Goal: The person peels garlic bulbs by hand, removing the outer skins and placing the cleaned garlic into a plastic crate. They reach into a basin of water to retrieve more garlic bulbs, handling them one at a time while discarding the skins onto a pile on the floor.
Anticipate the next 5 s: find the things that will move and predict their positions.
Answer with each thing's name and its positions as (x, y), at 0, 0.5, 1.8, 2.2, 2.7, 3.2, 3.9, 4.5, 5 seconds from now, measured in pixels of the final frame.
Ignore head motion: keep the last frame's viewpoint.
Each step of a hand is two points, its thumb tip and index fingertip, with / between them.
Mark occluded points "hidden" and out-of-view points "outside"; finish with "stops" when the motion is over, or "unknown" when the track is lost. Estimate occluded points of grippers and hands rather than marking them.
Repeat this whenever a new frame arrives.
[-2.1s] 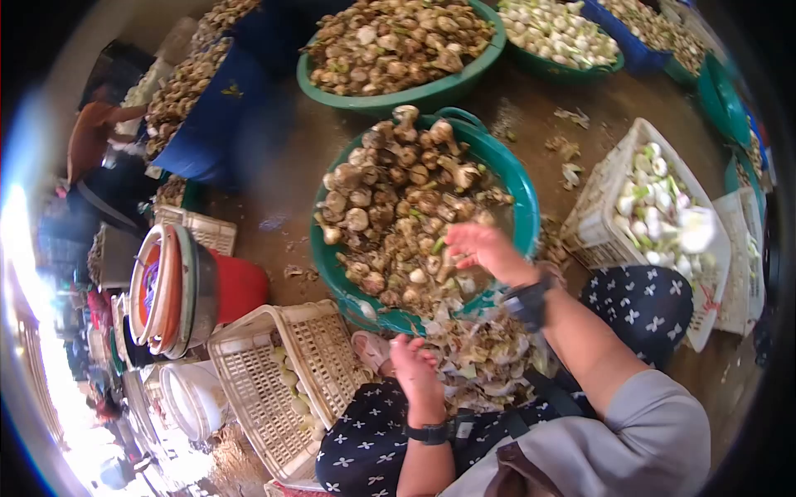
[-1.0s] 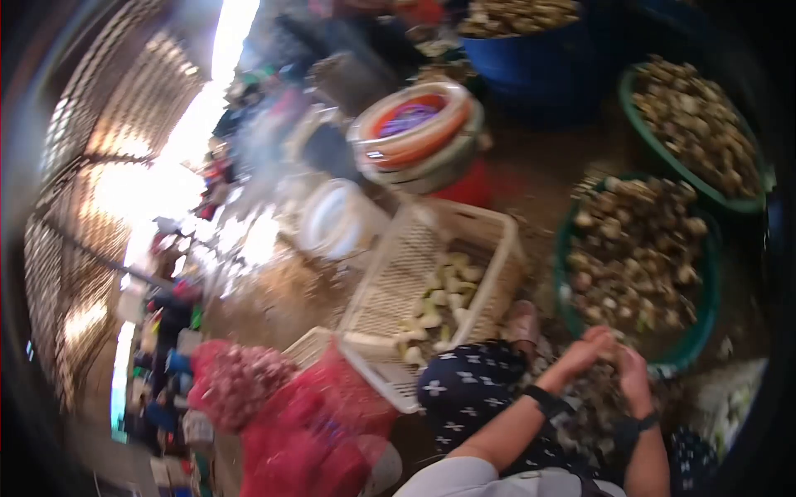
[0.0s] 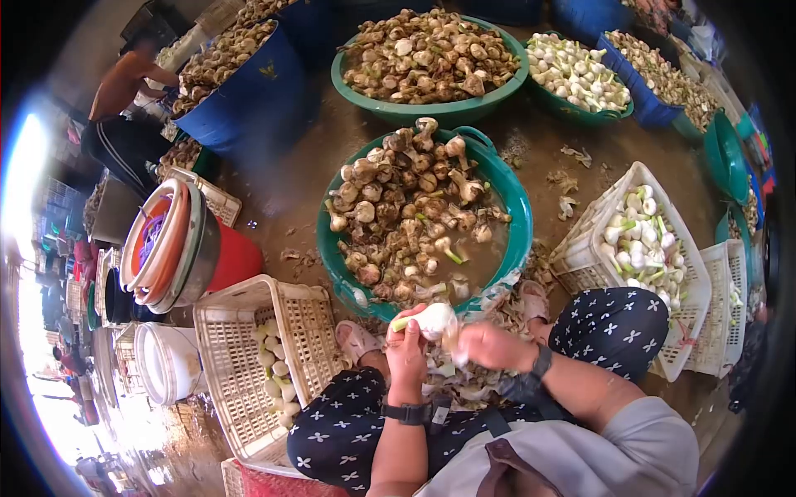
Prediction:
large garlic bulb: (433, 321) (428, 323) (418, 330) (424, 334) (421, 353) (419, 336) (397, 336) (410, 340) (411, 336)
left hand: (415, 315)/(417, 307) (431, 319)/(426, 314) (395, 322)/(399, 327) (394, 324)/(402, 335) (401, 325)/(417, 337) (392, 320)/(408, 327) (369, 334)/(389, 342) (386, 335)/(402, 341) (387, 330)/(399, 339)
right hand: (461, 345)/(457, 351) (441, 327)/(443, 321) (467, 338)/(471, 331) (433, 336)/(440, 302) (453, 372)/(457, 383) (437, 325)/(445, 342) (454, 311)/(462, 314) (462, 293)/(471, 295) (460, 291)/(464, 296)

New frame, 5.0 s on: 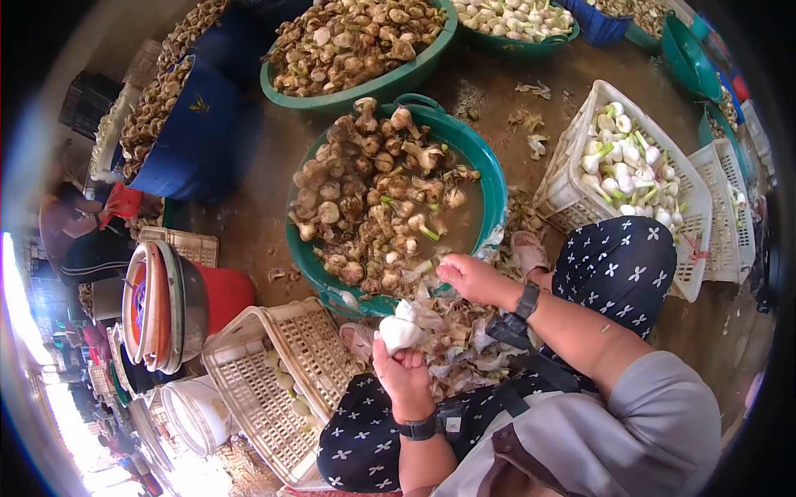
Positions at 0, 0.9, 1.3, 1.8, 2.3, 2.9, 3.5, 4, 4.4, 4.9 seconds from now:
large garlic bulb: (399, 332) (345, 363) hidden hidden hidden hidden hidden hidden hidden hidden
garlic bulb with green stem: hidden hidden (404, 223) (408, 317) (432, 308) (385, 330) (396, 326) (392, 328) (385, 329) (702, 197)
left hand: (373, 332)/(387, 338) (327, 363)/(339, 351) (337, 322)/(348, 317) (396, 307)/(397, 300) (430, 327)/(425, 302) (362, 331)/(369, 332) (381, 327)/(382, 330) (367, 329)/(383, 325) (364, 332)/(384, 325) (374, 319)/(388, 314)
right hand: (438, 271)/(445, 274) (388, 263)/(398, 284) (404, 232)/(415, 239) (419, 326)/(424, 321) (427, 302)/(425, 305) (471, 331)/(465, 319) (419, 320)/(425, 316) (421, 328)/(414, 308) (430, 313)/(418, 295) (427, 193)/(424, 182)

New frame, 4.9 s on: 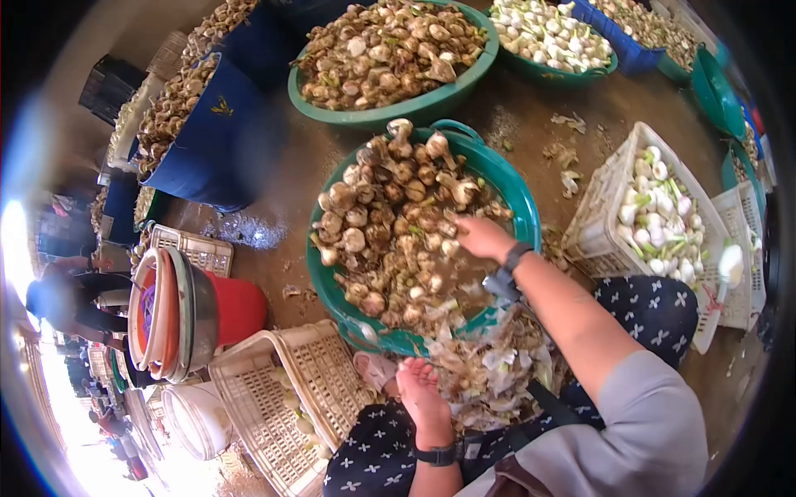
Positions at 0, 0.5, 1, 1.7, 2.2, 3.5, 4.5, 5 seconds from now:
garlic bulb with green stem: (453, 220) (429, 353) (437, 366) (407, 362) (434, 381) (499, 364) hidden hidden
large garlic bulb: hidden hidden hidden hidden hidden hidden (440, 363) (466, 386)
left hand: (397, 364)/(411, 358) (410, 338)/(423, 335) (417, 354)/(432, 342) (394, 367)/(405, 359) (440, 374)/(435, 377) (387, 381)/(409, 368) (432, 357)/(436, 346) (470, 412)/(451, 378)
right hand: (461, 232)/(458, 220) (441, 364)/(447, 357) (451, 354)/(451, 364) (515, 355)/(498, 360) (455, 381)/(454, 372) (501, 310)/(475, 375) (452, 371)/(460, 372) (467, 354)/(470, 360)

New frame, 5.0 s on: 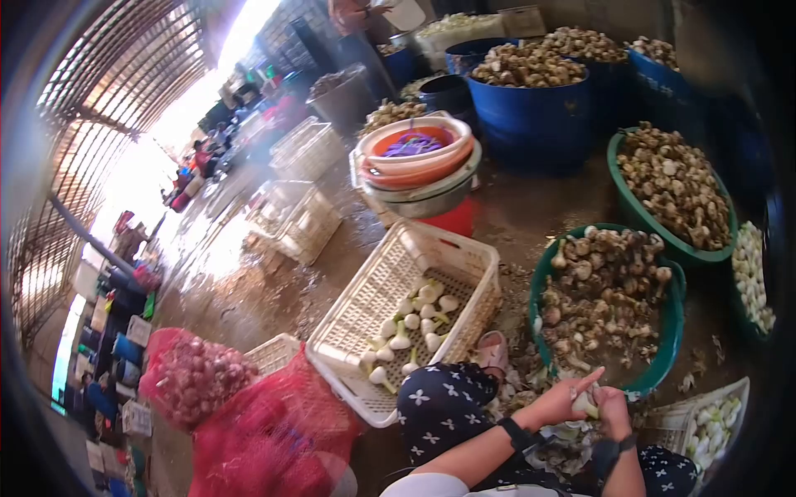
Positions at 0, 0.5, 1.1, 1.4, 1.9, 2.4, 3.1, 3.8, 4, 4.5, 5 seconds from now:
large garlic bulb: (585, 401) (552, 342) (604, 358) (582, 362) (585, 367) (602, 403) hidden hidden hidden hidden hidden
garlic bulb with green stem: hidden hidden hidden hidden hidden hidden (571, 359) (559, 360) (562, 358) (576, 385) (583, 383)
left hand: (585, 412)/(603, 378) (535, 338)/(551, 345) (583, 357)/(583, 343) (589, 373)/(580, 350) (591, 384)/(588, 356) (595, 416)/(609, 366) (538, 335)/(533, 332) (558, 344)/(555, 340) (557, 347)/(550, 349) (575, 372)/(580, 369) (579, 382)/(576, 374)
right hand: (596, 387)/(591, 394) (674, 378)/(658, 375) (618, 359)/(609, 346) (606, 367)/(605, 367) (608, 376)/(612, 376) (644, 348)/(637, 355) (570, 355)/(574, 363) (558, 362)/(562, 365) (567, 365)/(570, 363) (580, 386)/(578, 395) (596, 388)/(594, 381)

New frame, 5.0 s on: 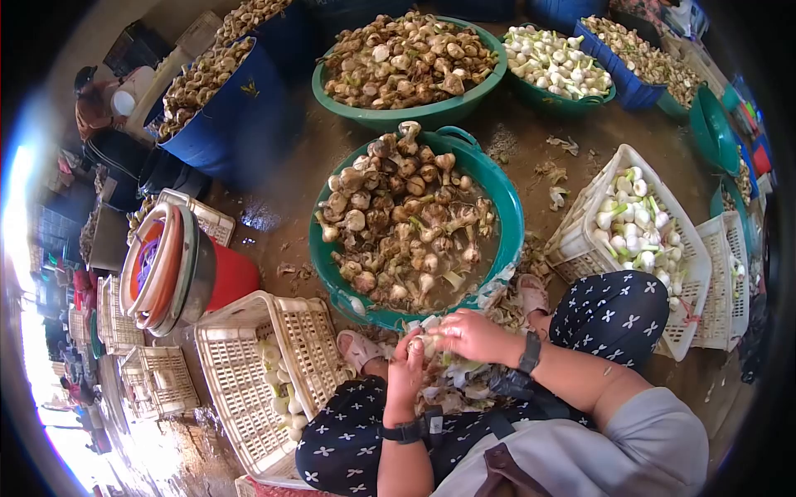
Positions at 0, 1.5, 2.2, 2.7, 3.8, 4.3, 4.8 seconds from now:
garlic bulb with green stem: (428, 338) (631, 297) hidden hidden hidden hidden hidden
garlic bulb with green stem: hidden hidden (403, 336) (432, 335) (560, 283) hidden hidden
garlic bulb with green stem: hidden hidden hidden hidden hidden (410, 287) (436, 335)
left hand: (424, 340)/(418, 329) (468, 346)/(455, 342) (400, 322)/(406, 324) (427, 330)/(422, 316) (370, 329)/(382, 323) (393, 314)/(403, 314) (427, 328)/(432, 322)
right hand: (441, 338)/(434, 331) (501, 226)/(449, 247) (421, 339)/(430, 335) (433, 331)/(438, 332) (525, 225)/(485, 245) (406, 286)/(407, 265) (445, 334)/(451, 332)

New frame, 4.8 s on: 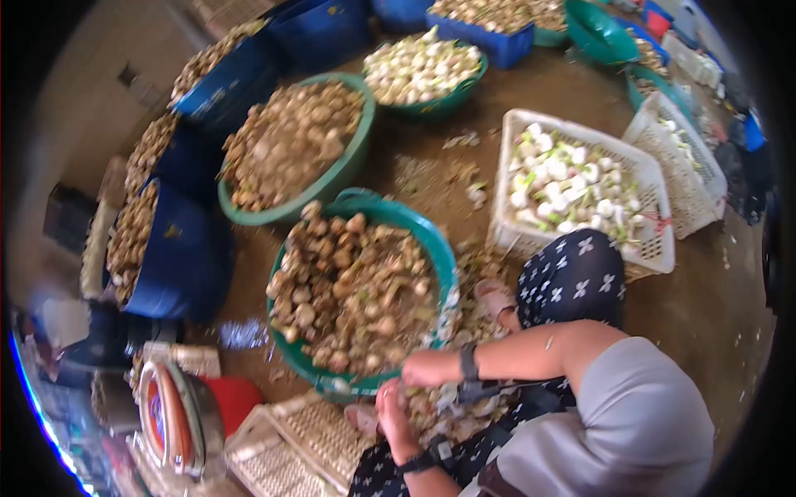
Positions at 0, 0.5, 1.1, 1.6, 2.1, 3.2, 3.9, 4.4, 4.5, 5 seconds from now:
garlic bulb with green stem: (403, 388) (406, 381) (377, 389) (365, 412) hidden hidden hidden hidden hidden hidden
garlic bulb with short stem: hidden hidden hidden hidden (378, 311) (389, 392) (398, 388) (361, 397) (366, 406) (279, 472)
left hand: (390, 386)/(395, 378) (387, 386)/(391, 372) (367, 397)/(365, 387) (346, 413)/(357, 407) (334, 403)/(348, 397) (375, 383)/(385, 371) (402, 396)/(387, 378) (353, 403)/(359, 388) (348, 405)/(358, 392) (307, 452)/(313, 437)
right hand: (411, 383)/(416, 378) (410, 381)/(418, 384) (405, 380)/(397, 383) (388, 396)/(379, 385) (388, 319)/(394, 315) (399, 385)/(411, 380) (398, 366)/(405, 375) (427, 403)/(417, 403) (433, 339)/(420, 341) (407, 310)/(406, 307)

